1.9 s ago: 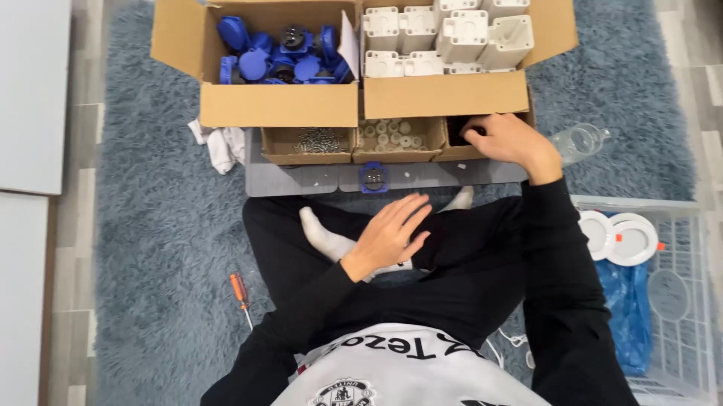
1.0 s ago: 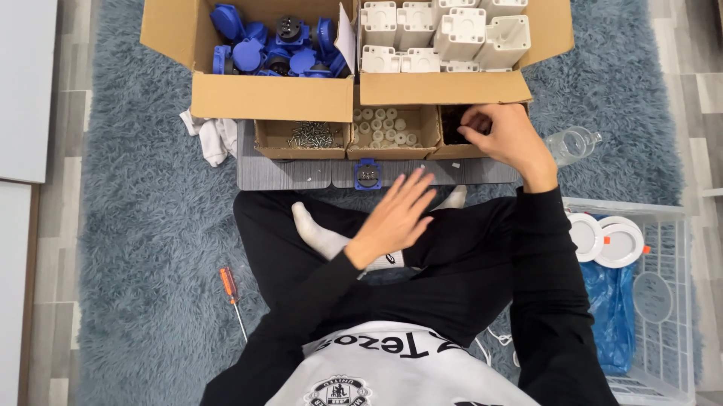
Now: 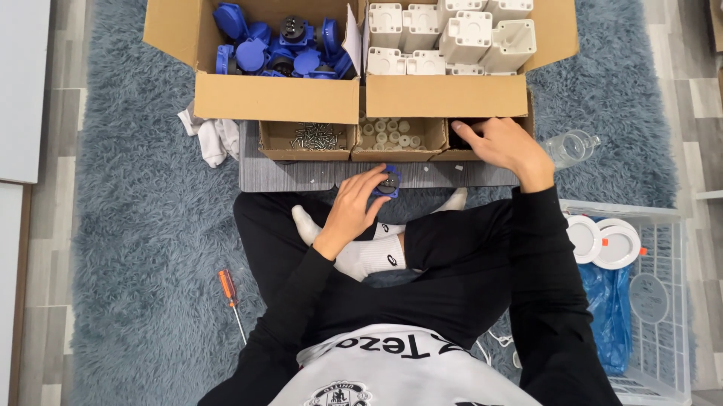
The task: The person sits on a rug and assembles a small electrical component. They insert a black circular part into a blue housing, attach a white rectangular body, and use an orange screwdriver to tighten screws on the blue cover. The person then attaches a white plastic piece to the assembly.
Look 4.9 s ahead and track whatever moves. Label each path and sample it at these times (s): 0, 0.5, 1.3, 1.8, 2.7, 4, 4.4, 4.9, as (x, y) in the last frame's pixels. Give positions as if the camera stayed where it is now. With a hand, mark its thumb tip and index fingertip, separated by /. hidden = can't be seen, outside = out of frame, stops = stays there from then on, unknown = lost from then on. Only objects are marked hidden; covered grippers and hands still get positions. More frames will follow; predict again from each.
black ring gasket: hidden hidden (467, 148) (411, 198) (399, 214) (393, 192) stops
left hand: (389, 196)/(388, 172) (389, 197)/(389, 173) (390, 199)/(388, 176) (404, 208)/(410, 194) (388, 211)/(390, 206) (384, 201)/(389, 203) (382, 198)/(386, 200) (381, 197)/(384, 197)
right hand: (456, 122)/(468, 141) (453, 135)/(461, 150) (479, 147)/(479, 136) (420, 194)/(420, 187) (414, 213)/(412, 204) (402, 196)/(404, 194) (401, 195)/(402, 192) (398, 195)/(399, 192)

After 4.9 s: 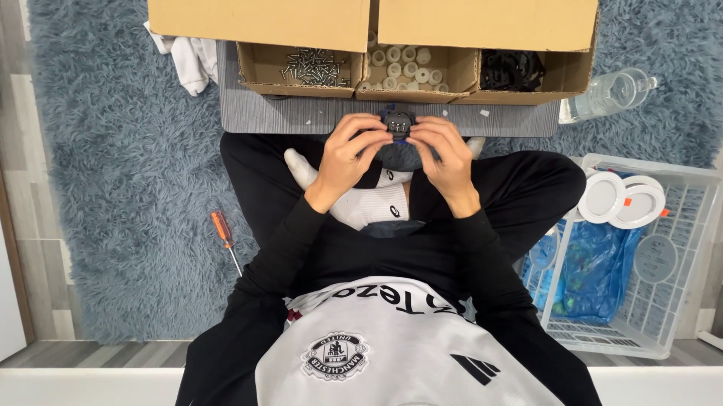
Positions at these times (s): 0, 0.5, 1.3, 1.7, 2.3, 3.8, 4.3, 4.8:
blue socket housing with lid: (398, 124) (399, 127) (401, 125) (402, 131) (393, 132) (391, 174) (372, 175) (361, 164)
black ring gasket: (399, 125) (399, 127) (401, 124) (402, 129) (393, 132) (392, 179) (374, 174) (365, 163)
left hand: (389, 135)/(392, 135) (392, 136)/(396, 134) (390, 133)/(392, 134) (391, 141)/(391, 142) (400, 148)/(381, 114) (375, 169)/(374, 173) (354, 166)/(354, 174) (351, 169)/(342, 166)
right hand: (409, 133)/(410, 130) (411, 134)/(412, 130) (413, 134)/(413, 132) (416, 142)/(412, 141) (408, 145)/(404, 143) (408, 161)/(403, 157) outside outside

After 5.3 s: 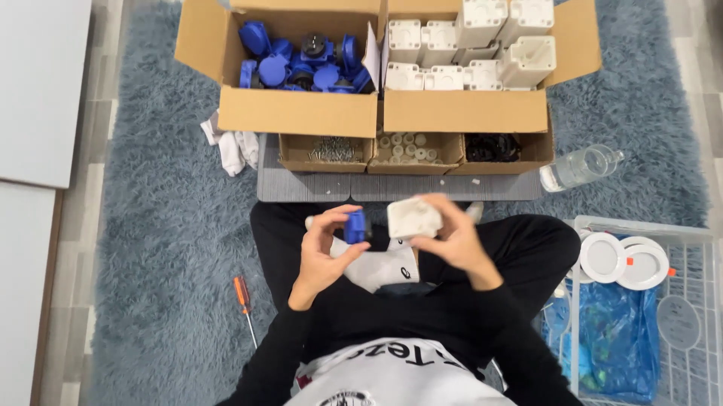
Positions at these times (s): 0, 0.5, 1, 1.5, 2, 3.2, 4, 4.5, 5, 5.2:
blue socket housing with lid: (357, 227) (403, 244) (392, 249) (355, 244) (354, 249) (350, 237) (358, 235) (369, 237) (379, 243) (391, 252)
white rectangular socket body: (412, 219) (417, 243) (408, 246) (369, 234) (369, 244) (367, 231) (369, 227) (372, 226) (380, 229) (389, 235)
small translucent white plug: hidden hidden hidden hidden hidden (409, 203) (387, 234) (391, 231) (400, 231) hidden
left hand: (371, 247)/(348, 220) (407, 262)/(404, 239) (387, 251)/(389, 219) (366, 235)/(367, 215) (360, 232)/(367, 222) (357, 221)/(365, 212) (371, 225)/(370, 211) (387, 231)/(378, 213) (403, 247)/(387, 223) (412, 253)/(392, 225)
right hand: (406, 245)/(416, 200) (399, 266)/(404, 223) (393, 266)/(397, 227) (394, 223)/(390, 183) (391, 140)/(398, 149) (403, 213)/(402, 202) (392, 242)/(388, 233) (395, 235)/(392, 232) (400, 240)/(401, 230) (405, 236)/(404, 229)

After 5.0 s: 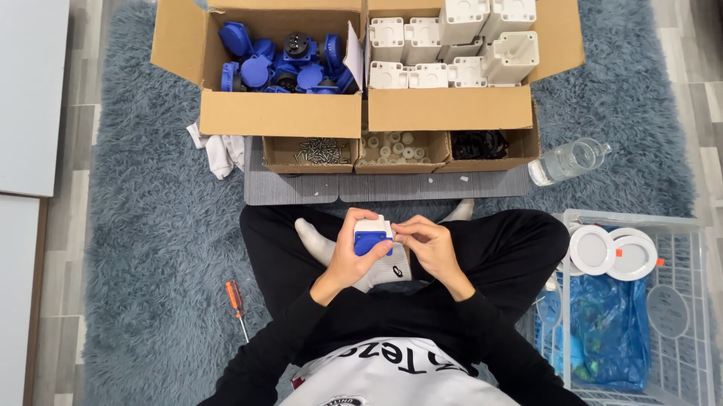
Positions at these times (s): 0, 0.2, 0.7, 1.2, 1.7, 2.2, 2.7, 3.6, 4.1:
blue socket housing with lid: (371, 242) (383, 251) (395, 263) (375, 224) (382, 193) (385, 184) stops
white rectangular socket body: (372, 229) (380, 235) (392, 243) (374, 209) (381, 198) (383, 188) stops
orange-handled screwdriver: (238, 314) (238, 314) (238, 314) (238, 314) (238, 314) (239, 313) (237, 283) (384, 247) (404, 203)
left hand: (396, 246)/(379, 222) (404, 252)/(383, 225) (415, 260)/(405, 234) (393, 216)/(383, 196) (264, 243)/(256, 240) (246, 297)/(229, 293) (242, 261)/(228, 244) (354, 261)/(361, 261) (354, 240)/(346, 213)
right hand: (393, 239)/(393, 229) (397, 235)/(397, 228) (409, 225)/(393, 240) (381, 233)/(383, 198) (384, 210)/(397, 176) (399, 215)/(423, 179) (387, 242)/(388, 225) (408, 241)/(410, 232) (446, 194)/(475, 170)

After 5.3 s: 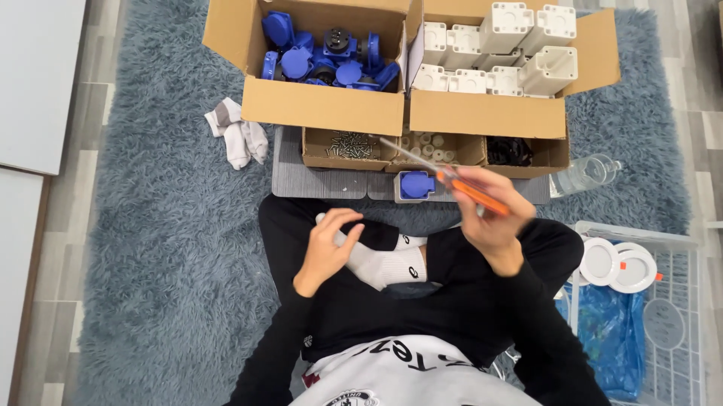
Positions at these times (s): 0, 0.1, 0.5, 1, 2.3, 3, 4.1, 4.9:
orange-handled screwdriver: (445, 177) (462, 192) (466, 231) (470, 229) (495, 193) (475, 153) (462, 164) (464, 159)
small metal screw: (374, 136) (370, 148) (356, 210) (359, 215) hidden (424, 176) hidden hidden
left hand: (361, 226)/(364, 218) (357, 219)/(358, 209) (355, 211)/(354, 198) (354, 217)/(353, 213) (407, 227)/(400, 200) (418, 201)/(406, 181) stops
right hand: (450, 190)/(479, 191) (469, 211)/(512, 207) (492, 243)/(524, 235) (504, 239)/(530, 228) (514, 187)/(591, 159) (480, 144)/(517, 101) (472, 157)/(459, 104) (451, 148)/(450, 94)

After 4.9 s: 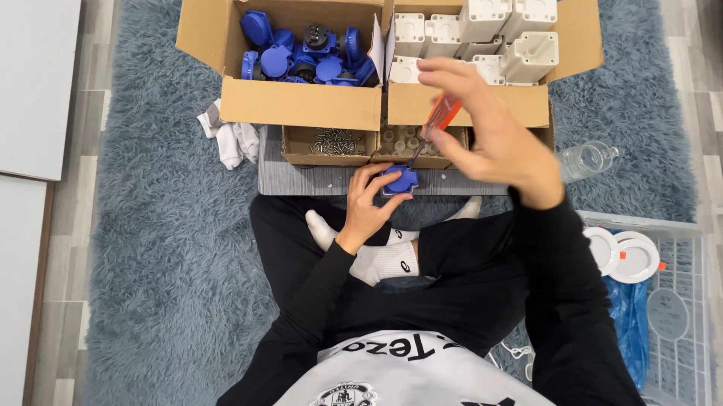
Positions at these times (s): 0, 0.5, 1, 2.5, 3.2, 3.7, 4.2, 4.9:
orange-handled screwdriver: (428, 133) (432, 135) (430, 141) (431, 138) (426, 141) (422, 146) (419, 147) (418, 152)
right hand: (431, 132)/(422, 78) (423, 119)/(440, 81) (464, 146)/(435, 78) (411, 121)/(442, 85) (414, 130)/(428, 97) (445, 150)/(421, 96) (416, 148)/(418, 109) (419, 149)/(446, 109)

